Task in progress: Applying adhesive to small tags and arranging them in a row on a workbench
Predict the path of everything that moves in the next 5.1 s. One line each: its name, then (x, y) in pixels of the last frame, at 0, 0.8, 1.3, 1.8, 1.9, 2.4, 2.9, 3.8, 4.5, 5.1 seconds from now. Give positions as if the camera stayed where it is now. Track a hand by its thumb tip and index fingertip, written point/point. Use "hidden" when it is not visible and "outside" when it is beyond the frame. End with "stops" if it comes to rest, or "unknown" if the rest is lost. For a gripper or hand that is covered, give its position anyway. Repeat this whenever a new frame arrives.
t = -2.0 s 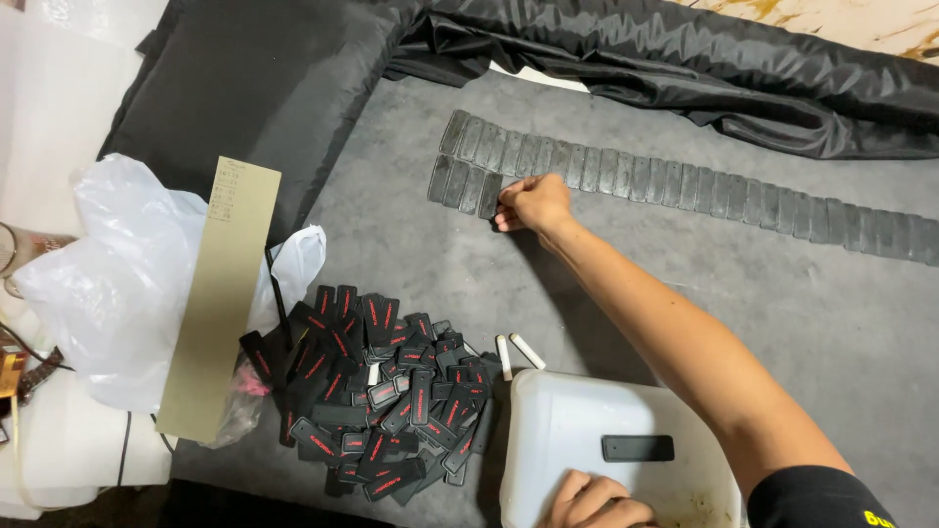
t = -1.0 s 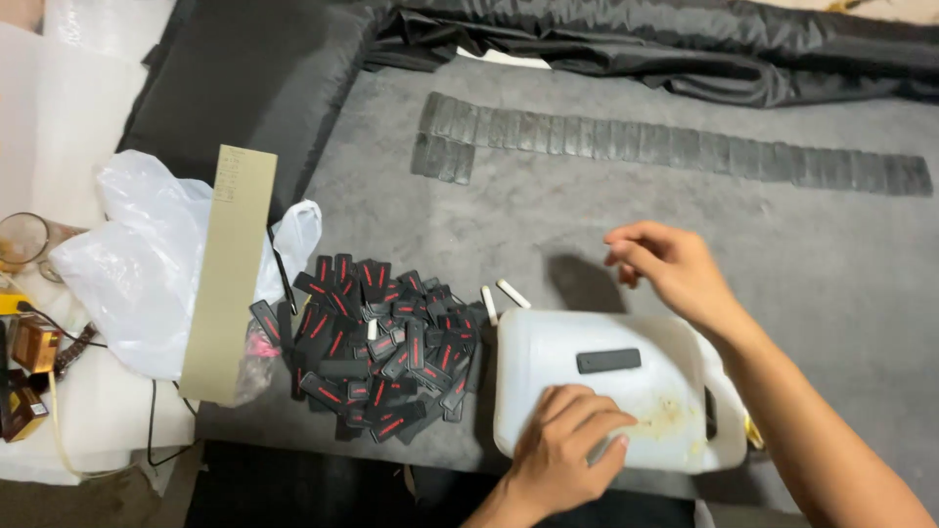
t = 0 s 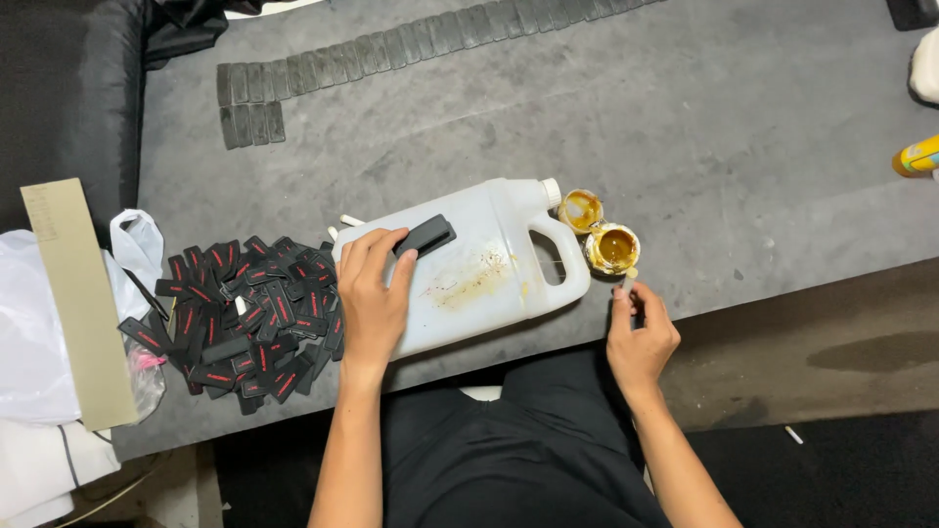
black rectangular tag: (421, 235) (472, 275) (472, 278) (459, 276) stops
white glue applicator stick: (627, 286) (621, 241) (686, 246) (686, 240) (606, 257) (470, 270) (455, 272) (440, 293) (459, 268) (480, 253)
left hand: (412, 251)/(406, 232) (456, 291)/(452, 280) (448, 297)/(454, 290) (417, 292)/(423, 278) (420, 292)/(424, 279) (382, 288)/(395, 270) (374, 289)/(386, 269) (377, 289)/(387, 268) stops
right hand: (621, 288)/(627, 286) (622, 242)/(626, 235) (702, 250)/(699, 245) (694, 251)/(700, 235) (611, 258)/(617, 248) (472, 272)/(468, 266) (457, 271)/(451, 267) (445, 299)/(435, 297) (463, 268)/(454, 265) (486, 249)/(480, 247)

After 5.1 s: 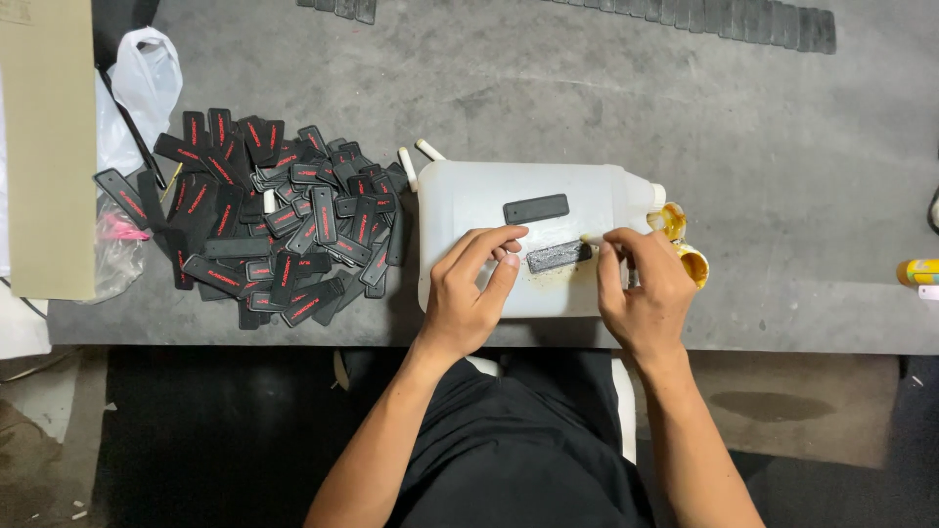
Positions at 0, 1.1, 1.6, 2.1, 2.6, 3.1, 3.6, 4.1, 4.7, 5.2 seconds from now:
black rectangular tag: (559, 255) (559, 255) (559, 255) (559, 255) (562, 255) (563, 259) (567, 242) (436, 38) (393, 5) (386, 2)
white glue applicator stick: (599, 242) (602, 256) (733, 292) (680, 302) stops
left hand: (510, 251)/(523, 232) (511, 253)/(524, 232) (509, 259)/(523, 236) (519, 255)/(532, 237) (532, 262)/(541, 239) (525, 259)/(532, 234) (512, 258)/(522, 234) (491, 235)/(507, 222) (493, 198)/(517, 207) (496, 214)/(516, 214)
right hand: (611, 241)/(607, 237) (613, 250)/(611, 248) (739, 307)/(745, 305) (668, 311)/(687, 310) (600, 272)/(601, 237) (588, 265)/(584, 251) (585, 234)/(592, 234) (454, 44)/(448, 42) (408, 14)/(402, 11) (408, 12)/(396, 15)

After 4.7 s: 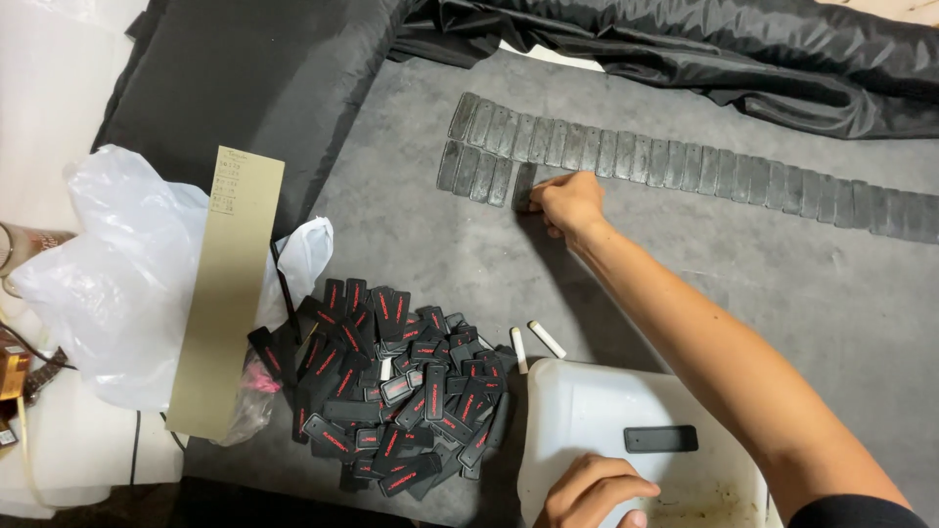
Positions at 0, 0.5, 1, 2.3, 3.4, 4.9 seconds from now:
black rectangular tag: (660, 439) (660, 439) (660, 439) (691, 463) (716, 527) outside
white glue applicator stick: outside outside outside outside (852, 525) outside
left hand: (642, 508)/(656, 490) (640, 519)/(653, 493) (641, 525)/(655, 497) (699, 506)/(697, 480) outside/(708, 525) outside/(674, 511)
right hand: (537, 198)/(531, 194) (537, 197)/(526, 202) (540, 197)/(527, 205) outside (859, 518)/(861, 518) outside

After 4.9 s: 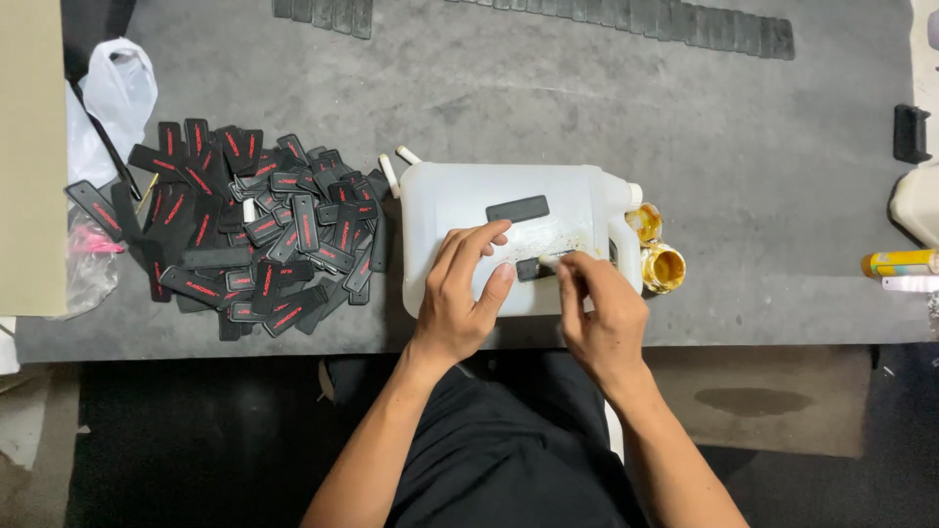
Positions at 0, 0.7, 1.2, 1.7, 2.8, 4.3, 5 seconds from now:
white glue applicator stick: (558, 264) (543, 266) (548, 278) (563, 276) (580, 262) (593, 262) (681, 301)
right hand: (566, 264)/(559, 261) (554, 269)/(546, 266) (561, 281)/(551, 276) (569, 279)/(564, 278) (579, 257)/(575, 256) (602, 263)/(599, 264) (680, 311)/(693, 309)

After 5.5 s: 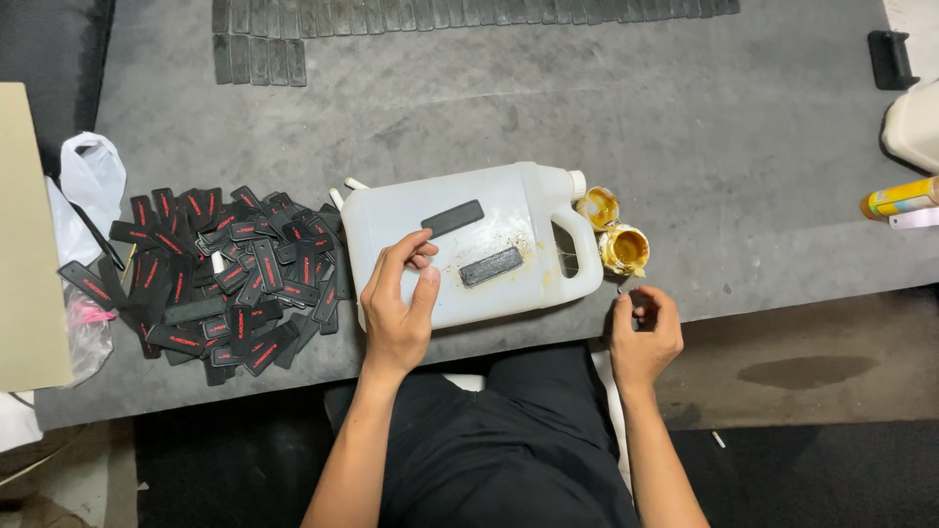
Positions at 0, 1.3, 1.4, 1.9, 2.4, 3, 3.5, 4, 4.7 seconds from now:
black rectangular tag: (491, 265) (504, 260) (487, 212) (348, 69) (332, 65) (310, 63) stops
left hand: (430, 266)/(427, 235) (423, 279)/(422, 243) (417, 280)/(417, 246) (405, 257)/(412, 232) (422, 273)/(428, 232) (425, 275)/(428, 233) (403, 263)/(421, 237) (384, 375)/(457, 248) (409, 304)/(480, 234)
right hand: (627, 294)/(641, 289) (517, 253)/(520, 257) (507, 210)/(510, 216) (359, 75)/(358, 71) (342, 56)/(340, 66) (331, 54)/(321, 61) (392, 92)/(392, 78) (490, 354)/(513, 280) (503, 380)/(514, 289)

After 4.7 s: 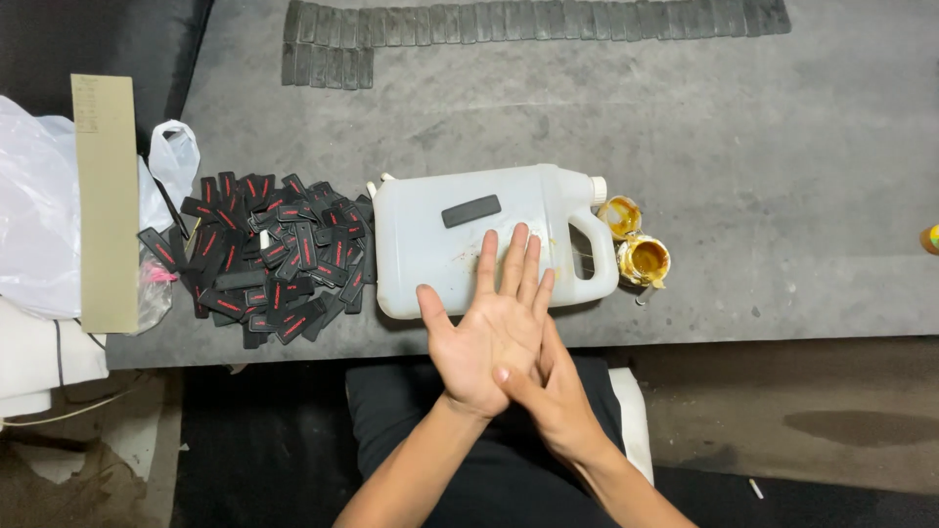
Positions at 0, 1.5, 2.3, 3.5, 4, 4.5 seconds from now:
black rectangular tag: (471, 210) (471, 210) (505, 247) stops
white glue applicator stick: (648, 292) (648, 292) (708, 307) (693, 253) (664, 308) (538, 246)
left hand: (420, 287)/(493, 229) (449, 289)/(460, 224) (499, 264)/(493, 238) (472, 256)/(481, 240) (465, 256)/(469, 237) (469, 268)/(470, 242)
right hand: (499, 367)/(525, 287) (590, 356)/(594, 338) (705, 320)/(715, 310) (721, 250)/(708, 251) (685, 301)/(679, 301) (556, 251)/(555, 237)

